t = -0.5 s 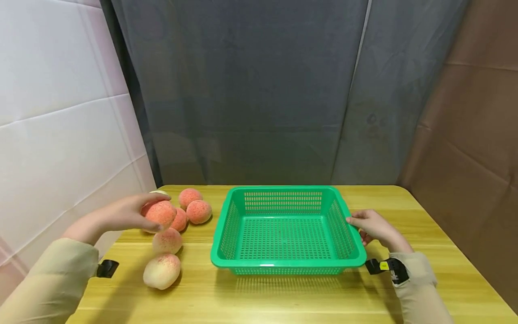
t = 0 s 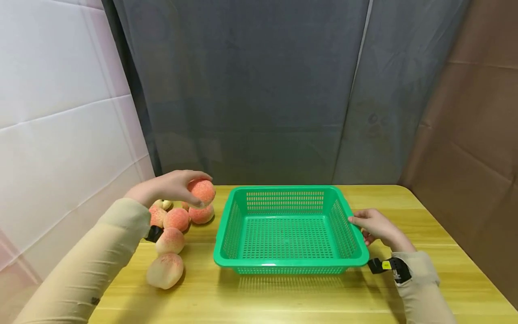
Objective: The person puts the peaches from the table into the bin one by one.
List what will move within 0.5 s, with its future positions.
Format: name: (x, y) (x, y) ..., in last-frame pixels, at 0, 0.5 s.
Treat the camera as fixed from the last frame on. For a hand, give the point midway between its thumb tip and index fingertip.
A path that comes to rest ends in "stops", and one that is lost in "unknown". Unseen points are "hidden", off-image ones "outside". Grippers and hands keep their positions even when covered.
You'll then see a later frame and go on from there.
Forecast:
red-orange peach: (201, 193) (232, 188)
left hand: (198, 193) (227, 188)

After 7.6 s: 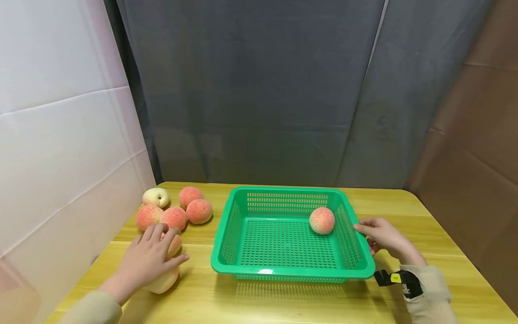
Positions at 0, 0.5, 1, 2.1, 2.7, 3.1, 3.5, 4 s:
pale yellow peach with pink tip: (162, 278) (162, 278) (155, 288) (151, 283) (162, 241) (182, 212) (210, 189) (242, 182)
left hand: (174, 246) (172, 253) (164, 279) (154, 276) (165, 240) (184, 211) (209, 190) (239, 183)

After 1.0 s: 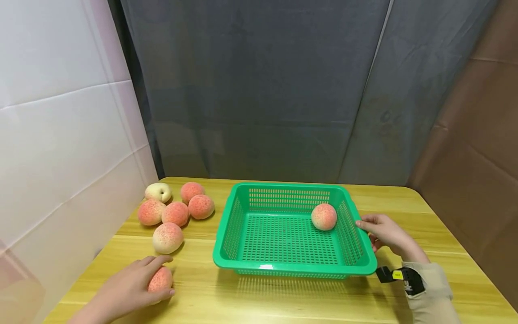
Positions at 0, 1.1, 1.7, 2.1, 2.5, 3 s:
pale yellow peach with pink tip: (157, 283) (153, 277) (164, 236) (183, 207) (211, 184) (244, 178)
left hand: (166, 273) (156, 270) (167, 235) (185, 206) (211, 186) (241, 179)

